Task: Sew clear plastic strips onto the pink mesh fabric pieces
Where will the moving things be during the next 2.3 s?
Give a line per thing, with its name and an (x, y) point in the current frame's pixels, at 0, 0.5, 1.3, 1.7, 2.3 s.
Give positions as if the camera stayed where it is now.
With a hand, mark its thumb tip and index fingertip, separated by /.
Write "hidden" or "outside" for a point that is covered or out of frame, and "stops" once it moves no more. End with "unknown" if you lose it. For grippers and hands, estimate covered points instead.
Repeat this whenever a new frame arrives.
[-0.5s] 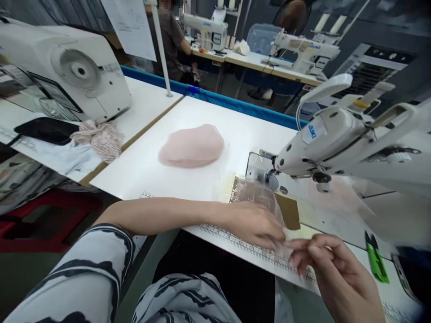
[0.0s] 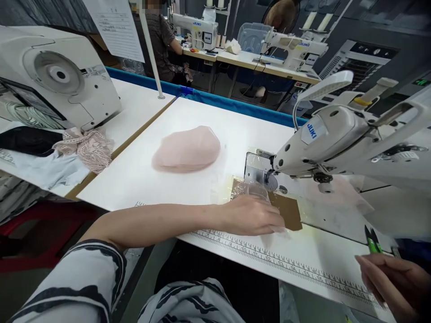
sheer pink mesh piece with clear strip: (256, 196) (271, 212) (281, 214) (277, 213) (273, 214)
left hand: (285, 233)/(279, 231) (287, 234)/(285, 234) (292, 218)/(290, 230) (293, 230)/(295, 233) (290, 227)/(293, 232)

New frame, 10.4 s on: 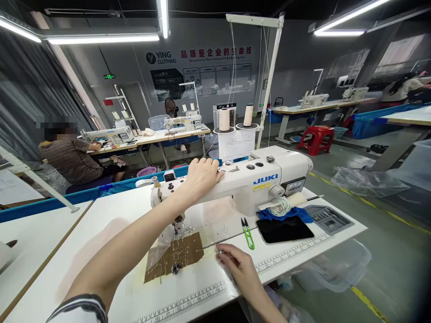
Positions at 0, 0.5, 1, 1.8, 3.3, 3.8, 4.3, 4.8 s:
empty metal bobbin: (219, 252) (243, 182) (213, 173) (216, 173) stops
bobbin wound with pale thread: (219, 183) (222, 196) (226, 211) (258, 230) (222, 206) (220, 202) stops
left hand: (223, 171)/(213, 170) (226, 188)/(216, 191) (226, 209)/(220, 214) (258, 226)/(251, 230) (221, 204)/(216, 210) (218, 200)/(214, 206) stops
right hand: (221, 251)/(216, 248) (244, 186)/(237, 178) (221, 174)/(212, 175) (264, 165)/(269, 171) (220, 163)/(221, 167) (223, 164)/(225, 168) (224, 166)/(227, 172) (225, 166)/(226, 172)

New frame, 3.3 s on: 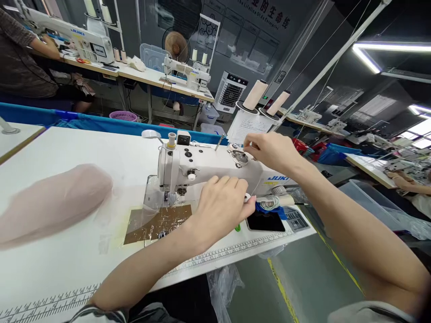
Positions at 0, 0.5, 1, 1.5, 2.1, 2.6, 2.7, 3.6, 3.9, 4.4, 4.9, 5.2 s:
bobbin wound with pale thread: (247, 196) (245, 192) (245, 190) (244, 189) (249, 190) (249, 169) (250, 176) (242, 155) (244, 173) (243, 172) (242, 171) (238, 171)
left hand: (249, 195)/(240, 199) (245, 189)/(236, 193) (245, 187)/(237, 190) (245, 186)/(237, 189) (250, 187)/(243, 190) (250, 166)/(241, 167) (251, 174)/(243, 174) (244, 154)/(235, 154) (247, 172)/(238, 171) (243, 147)/(230, 145) (245, 169)/(235, 167) (243, 169)/(233, 169)
right hand: (252, 147)/(248, 151) (256, 149)/(253, 154) (257, 153)/(255, 160) (258, 153)/(254, 160) (257, 158)/(256, 164) (255, 148)/(253, 152) (261, 154)/(258, 159) (247, 145)/(242, 146) (258, 159)/(254, 163) (241, 148)/(239, 148) (256, 155)/(250, 157) (253, 157)/(249, 162)

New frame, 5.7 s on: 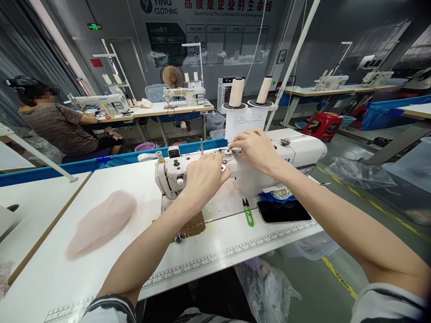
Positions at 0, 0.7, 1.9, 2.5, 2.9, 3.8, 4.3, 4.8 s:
green thread snips: (248, 213) (249, 204) (236, 156) (237, 212) (235, 223) stops
bobbin wound with pale thread: (224, 167) (224, 168) (225, 170) (212, 227) (160, 248) (152, 245) (167, 242) (163, 238)
left hand: (224, 166)/(219, 167) (224, 166)/(218, 168) (223, 168)/(219, 169) (212, 222)/(205, 224) (166, 243)/(156, 255) (165, 233)/(169, 236) (171, 244)/(172, 236) (161, 242)/(164, 233)
right hand: (244, 147)/(230, 151) (252, 212)/(245, 206) (247, 155)/(241, 156) (241, 212)/(237, 203) (210, 235)/(207, 229) (168, 244)/(170, 235) (176, 246)/(172, 235) (171, 238)/(163, 232)

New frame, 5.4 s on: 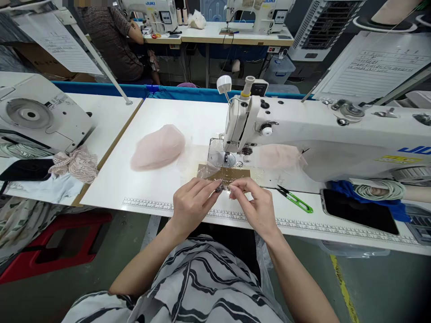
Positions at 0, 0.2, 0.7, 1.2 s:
metal bobbin case: (220, 188) (218, 187) (212, 184) (211, 185)
bobbin wound with pale thread: (220, 188) (218, 187) (212, 184) (211, 185)
right hand: (233, 187)/(231, 191) (233, 190)/(229, 193) (226, 199)/(221, 203) (237, 195)/(235, 200)

